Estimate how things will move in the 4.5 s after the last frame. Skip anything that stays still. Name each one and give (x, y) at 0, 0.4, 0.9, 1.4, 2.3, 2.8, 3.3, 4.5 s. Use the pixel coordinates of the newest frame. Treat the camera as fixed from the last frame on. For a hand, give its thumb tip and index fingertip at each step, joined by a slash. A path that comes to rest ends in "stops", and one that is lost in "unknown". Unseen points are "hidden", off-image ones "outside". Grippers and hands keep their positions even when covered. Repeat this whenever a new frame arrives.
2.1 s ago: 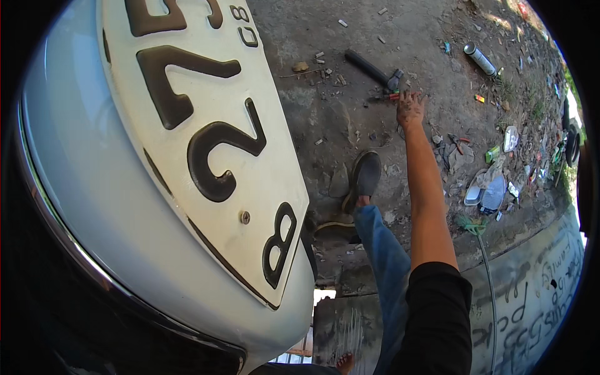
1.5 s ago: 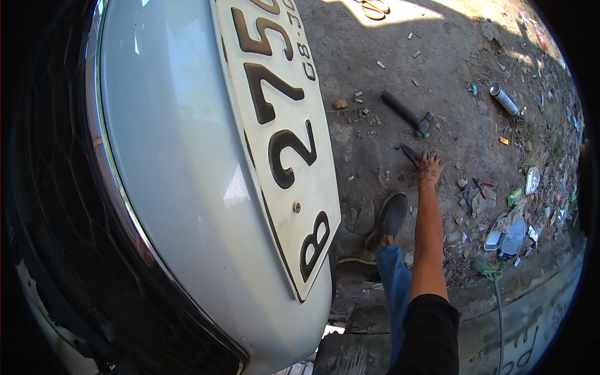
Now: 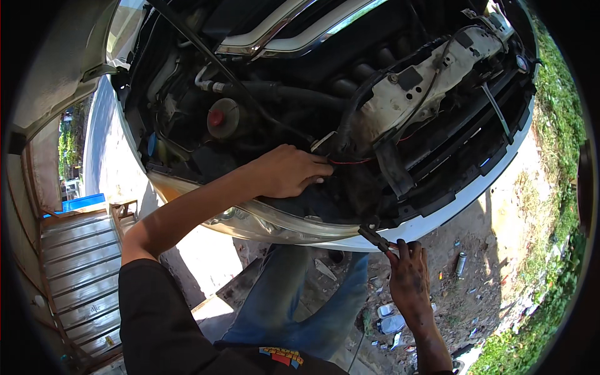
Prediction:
red-handled pliers: (386, 248) (397, 232) (398, 226) (389, 240) (361, 284) (324, 217) (330, 204) (321, 197)
left hand: (320, 181)/(324, 175) (320, 179)/(329, 174) (320, 180)/(332, 174) (322, 182)/(333, 175) (317, 182)/(329, 177) (307, 185)/(321, 179) (302, 182)/(309, 178) (301, 182)/(301, 181)
right hand: (395, 257)/(403, 243) (393, 240)/(398, 229) (398, 237)/(403, 219) (387, 249)/(391, 235) (366, 306)/(368, 284) (318, 229)/(337, 203) (317, 220)/(331, 206) (308, 228)/(322, 205)

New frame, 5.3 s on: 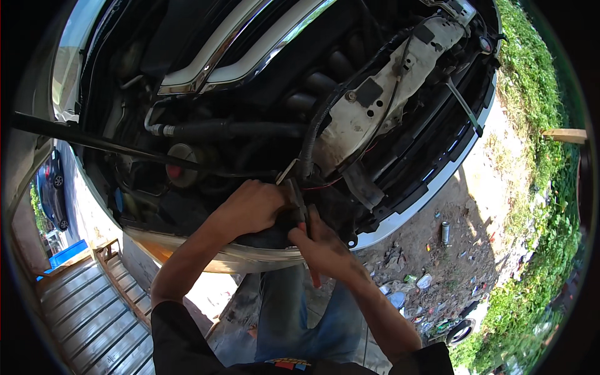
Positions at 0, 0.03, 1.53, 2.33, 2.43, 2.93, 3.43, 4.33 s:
red-handled pliers: (304, 223) (302, 223) (310, 232) (324, 237) (324, 239) (351, 286) (327, 285) (300, 237)
left hand: (272, 211)/(272, 208) (272, 211)/(273, 209) (276, 213)/(286, 209) (283, 209)/(298, 198) (283, 209)/(299, 198) (284, 210)/(293, 203) (284, 205)/(292, 200) (278, 205)/(286, 197)
right hand: (286, 244)/(298, 219) (287, 242)/(298, 217) (301, 241)/(308, 218) (313, 242)/(318, 227) (313, 245)/(320, 229) (345, 295)/(333, 265) (323, 279)/(315, 251) (300, 248)/(302, 235)

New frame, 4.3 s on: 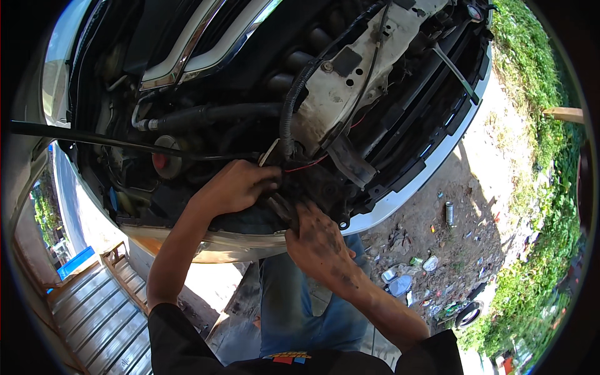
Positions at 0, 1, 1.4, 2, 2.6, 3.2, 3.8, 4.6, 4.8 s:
red-handled pliers: (293, 221) (290, 205) (296, 206) (297, 217) (295, 219) (336, 288) (315, 245) stops
left hand: (269, 189)/(278, 180) (252, 186)/(269, 173) (261, 187)/(269, 180) (269, 186)/(274, 177) (265, 188)/(268, 183) (276, 184)/(276, 187) (277, 184)/(278, 178) (270, 185)/(270, 188) (261, 182)/(252, 196)
right hand: (294, 233)/(296, 219) (270, 207)/(272, 200) (288, 208)/(293, 202) (291, 219)/(294, 209) (281, 221)/(289, 212) (331, 308)/(319, 276) (322, 267)/(314, 254) (308, 245)/(314, 268) (306, 240)/(313, 263)

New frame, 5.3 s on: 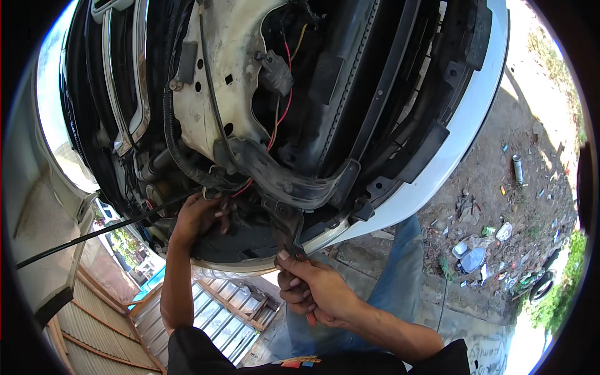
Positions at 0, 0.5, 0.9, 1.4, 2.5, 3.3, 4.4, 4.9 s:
red-handled pliers: (300, 262) (309, 262) (310, 262) (307, 263) (308, 264) (327, 263) (332, 257) (331, 257)
left hand: (216, 192)/(223, 200) (218, 195)/(226, 201) (224, 199)/(229, 201) (232, 217)/(235, 207) (224, 209)/(238, 203) (233, 210)/(242, 205) (239, 208)/(247, 201) (238, 213)/(247, 208)
right hand: (283, 256)/(298, 275) (298, 263)/(311, 280) (301, 264)/(300, 272) (292, 261)/(309, 281) (301, 263)/(302, 274) (327, 260)/(324, 269) (337, 246)/(327, 259) (336, 246)/(326, 259)

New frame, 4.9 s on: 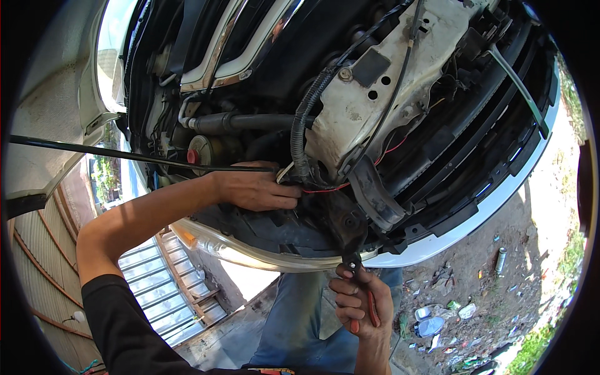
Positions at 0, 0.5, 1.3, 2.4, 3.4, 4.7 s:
red-handled pliers: (355, 275) (355, 275) (321, 269) (326, 260) (308, 250) (338, 286)
left hand: (274, 205)/(286, 204) (278, 206)/(286, 205) (294, 206)/(307, 200) (295, 203)/(306, 195) (292, 210)/(301, 199) (303, 207)/(306, 200)
right hand: (362, 267)/(351, 275) (361, 268)/(350, 275) (313, 275)/(311, 284) (318, 268)/(318, 278) (296, 256)/(305, 275) (332, 301)/(323, 297)

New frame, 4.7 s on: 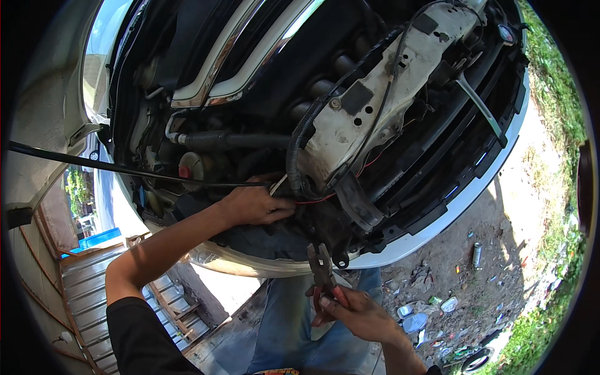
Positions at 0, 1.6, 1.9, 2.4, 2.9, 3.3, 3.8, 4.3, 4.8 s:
red-handled pliers: (325, 285) (456, 67) stops
left hand: (285, 218)/(288, 212) (285, 216)/(287, 209) (286, 218)/(287, 211) (291, 213)/(295, 206) (291, 211)/(295, 204) stops
right hand: (322, 298)/(312, 297) (448, 71)/(464, 56) (464, 104)/(491, 87) (316, 226)/(309, 211) (309, 213)/(312, 207) (309, 202)/(314, 203) (306, 204)/(312, 204) (303, 202)/(310, 198) (311, 204)/(317, 197)

